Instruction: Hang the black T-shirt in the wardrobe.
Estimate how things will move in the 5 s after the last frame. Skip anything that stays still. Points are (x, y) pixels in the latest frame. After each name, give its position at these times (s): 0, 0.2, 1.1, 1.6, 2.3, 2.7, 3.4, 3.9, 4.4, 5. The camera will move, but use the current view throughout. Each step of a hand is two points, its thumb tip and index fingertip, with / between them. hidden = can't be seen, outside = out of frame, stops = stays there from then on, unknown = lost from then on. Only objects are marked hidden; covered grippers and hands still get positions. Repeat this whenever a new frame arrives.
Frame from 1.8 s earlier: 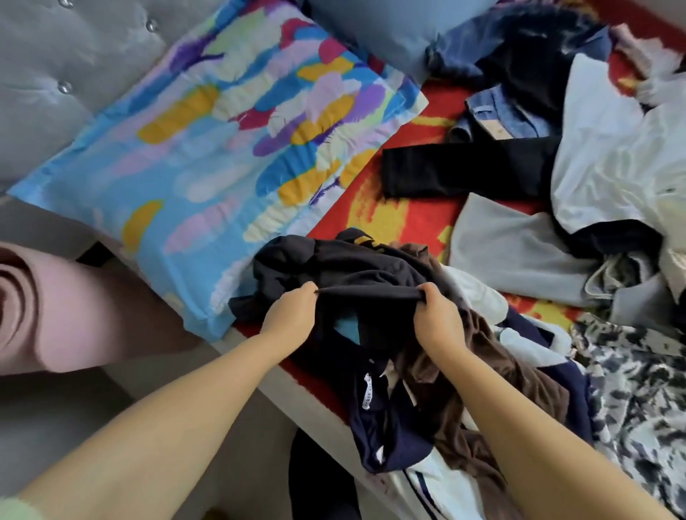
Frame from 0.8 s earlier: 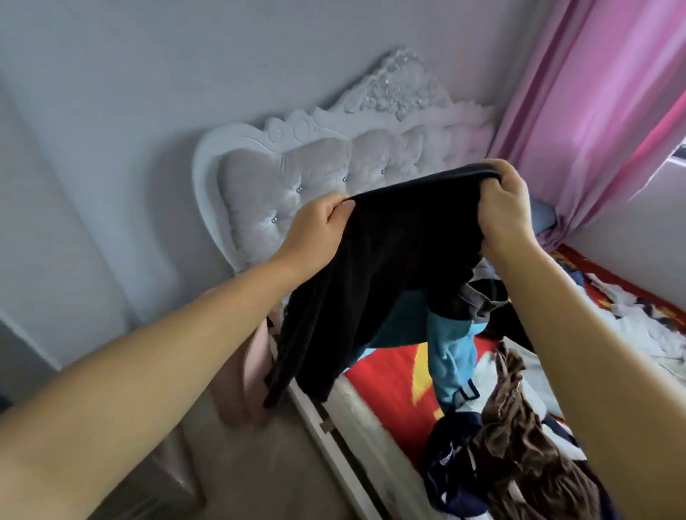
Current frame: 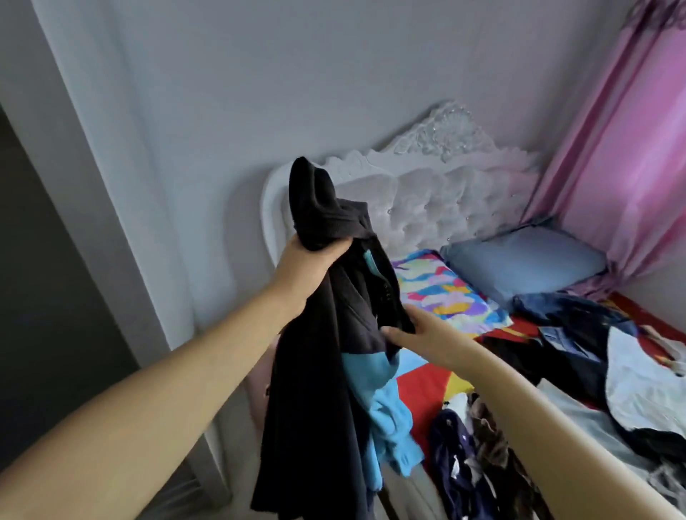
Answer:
black and blue shirt: (332, 359) (316, 370) (5, 510) outside outside outside outside outside outside outside
blue wire hanger: hidden hidden hidden (30, 2) (30, 2) (30, 2) (15, 1) outside outside outside
left hand: (354, 236)/(348, 227) (298, 258)/(293, 245) outside outside outside outside outside outside outside outside
right hand: (385, 330)/(385, 326) (406, 267)/(392, 267) (15, 283)/(39, 301) outside outside outside outside outside outside outside

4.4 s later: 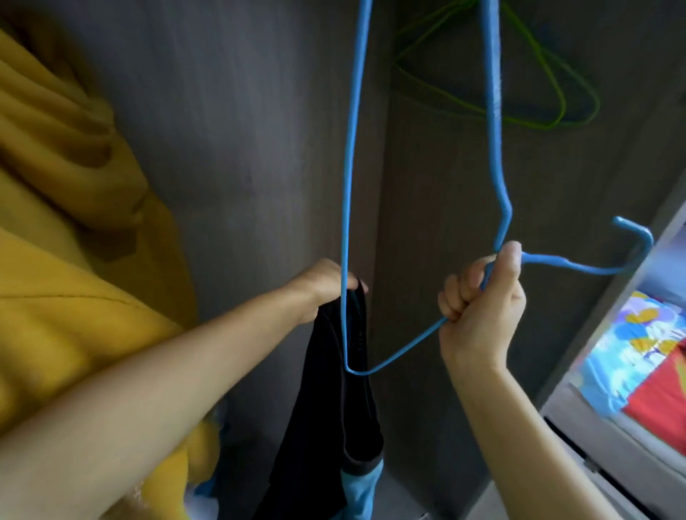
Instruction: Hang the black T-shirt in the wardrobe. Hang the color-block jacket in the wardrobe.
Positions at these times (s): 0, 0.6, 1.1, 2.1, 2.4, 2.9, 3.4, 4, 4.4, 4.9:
black and blue shirt: (327, 429) (362, 423) (383, 416) (301, 295) (203, 243) (145, 253) (151, 299) stops
blue wire hanger: (429, 214) (394, 328) (431, 335) (202, 101) outside outside outside stops
left hand: (356, 286)/(368, 290) (287, 270)/(304, 263) (321, 257)/(339, 262) (268, 179)/(228, 119) (123, 46)/outside (1, 51)/outside (79, 47)/outside (681, 408)/outside outside outside
right hand: (510, 244)/(482, 292) (437, 326)/(418, 364) (428, 342)/(452, 388) (173, 91)/(175, 100) outside outside (125, 69)/(129, 62) outside outside outside

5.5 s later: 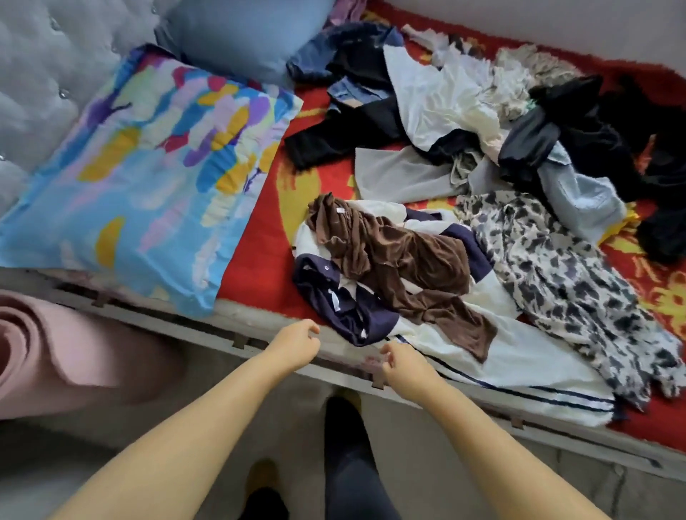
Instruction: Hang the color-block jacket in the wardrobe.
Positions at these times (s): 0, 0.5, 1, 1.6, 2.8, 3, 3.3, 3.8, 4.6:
white and navy color-block jacket: (450, 327) (427, 329) (427, 296) (394, 168) hidden hidden hidden hidden hidden
left hand: (312, 337)/(320, 331) (310, 284)/(291, 272) (299, 236)/(302, 225) outside unknown
right hand: (385, 360)/(381, 352) (369, 342)/(360, 312) (401, 286)/(400, 284) outside unknown

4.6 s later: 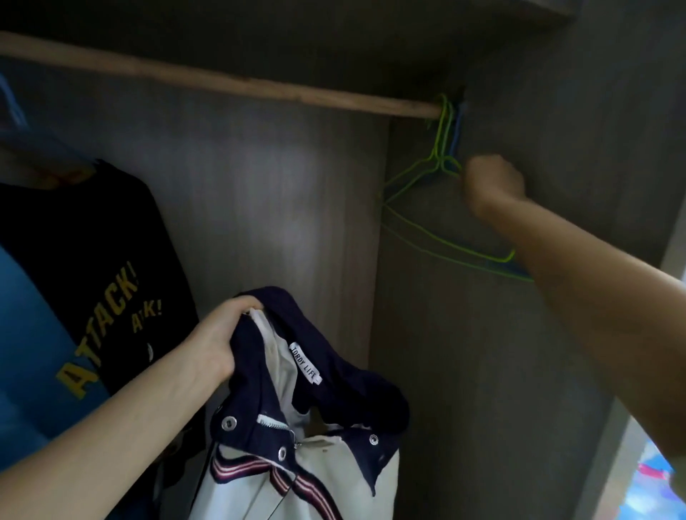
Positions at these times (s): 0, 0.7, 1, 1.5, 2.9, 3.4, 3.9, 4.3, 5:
white and navy color-block jacket: (305, 440) outside outside outside (252, 495) (180, 356) (113, 348) (42, 376) hidden
lime green wire hanger: (445, 204) (400, 281) (282, 389) (307, 449) (262, 349) (116, 161) (74, 133) outside hidden
left hand: (270, 311)/(269, 318) (265, 370)/(261, 378) (244, 344)/(240, 357) (218, 372)/(223, 368) (280, 391)/(281, 373) (173, 216)/(178, 231) (89, 200)/(97, 213) (45, 206)/(18, 149) outside
right hand: (478, 176)/(478, 176) (474, 259)/(432, 290) (337, 413)/(301, 424) (351, 460)/outside (263, 331)/(247, 329) (149, 173)/(135, 145) (83, 150)/(99, 142) (126, 177)/(134, 150) outside

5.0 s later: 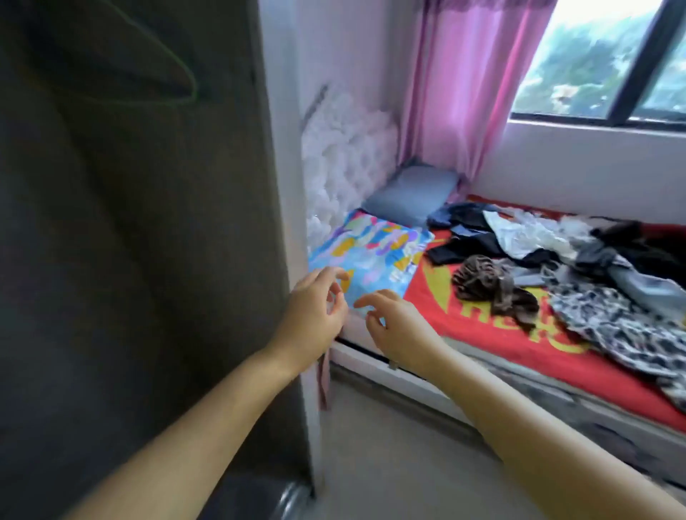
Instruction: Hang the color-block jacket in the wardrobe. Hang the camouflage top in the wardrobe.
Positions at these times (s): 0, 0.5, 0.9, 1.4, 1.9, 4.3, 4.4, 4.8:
camouflage top: (622, 327) (622, 327) (622, 327) (622, 327) (657, 334) (554, 282) (529, 288) (516, 275)
left hand: (338, 293)/(347, 274) (549, 368)/(555, 361) (549, 328)/(553, 327) (598, 320)/(599, 322) (614, 345)/(603, 332) (607, 200)/(590, 163) (583, 184)/(579, 164) (514, 149)/(521, 160)
right hand: (368, 313)/(351, 304) (611, 412)/(592, 401) (628, 380)/(615, 375) (683, 382)/(668, 381) (672, 386)/outside unknown

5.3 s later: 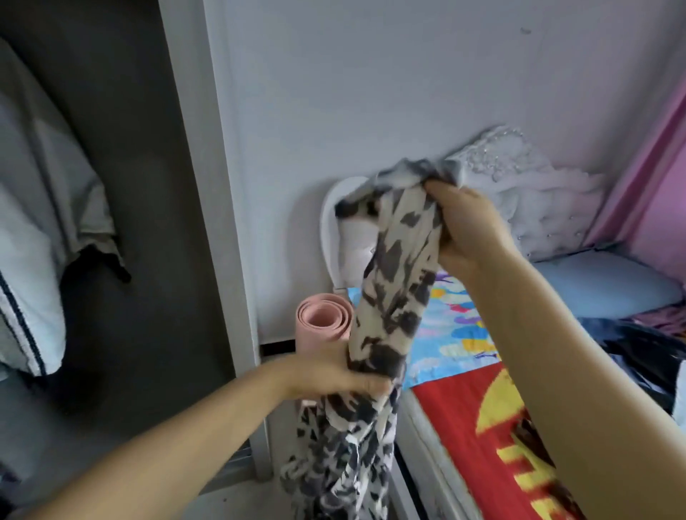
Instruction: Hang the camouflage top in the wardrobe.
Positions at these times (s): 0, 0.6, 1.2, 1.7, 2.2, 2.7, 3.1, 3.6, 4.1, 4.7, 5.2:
camouflage top: (370, 359) (317, 371) (360, 407) (331, 434) (336, 389) (211, 332) (31, 299) (12, 240) (46, 193) (37, 236) outside
green wire hanger: hidden hidden hidden hidden hidden hidden (190, 60) (190, 60) (191, 65) (90, 147) (32, 164)
left hand: (390, 379)/(398, 362) (333, 231)/(352, 240) (324, 313)/(339, 312) (331, 305)/(351, 329) (292, 304)/(296, 319) (67, 238)/(94, 250) (28, 239)/(43, 252) (29, 148)/(37, 147) (51, 124)/(53, 122) (60, 168)/(68, 175) (9, 156)/outside
right hand: (414, 189)/(404, 182) (330, 333)/(317, 336) (366, 277)/(349, 284) (360, 307)/(370, 331) (315, 256)/(329, 276) (281, 230)/(265, 238) (151, 169)/(103, 165) (98, 96)/(113, 95) (199, 38)/(211, 44) (128, 123)/(111, 137) (69, 159)/(62, 186)

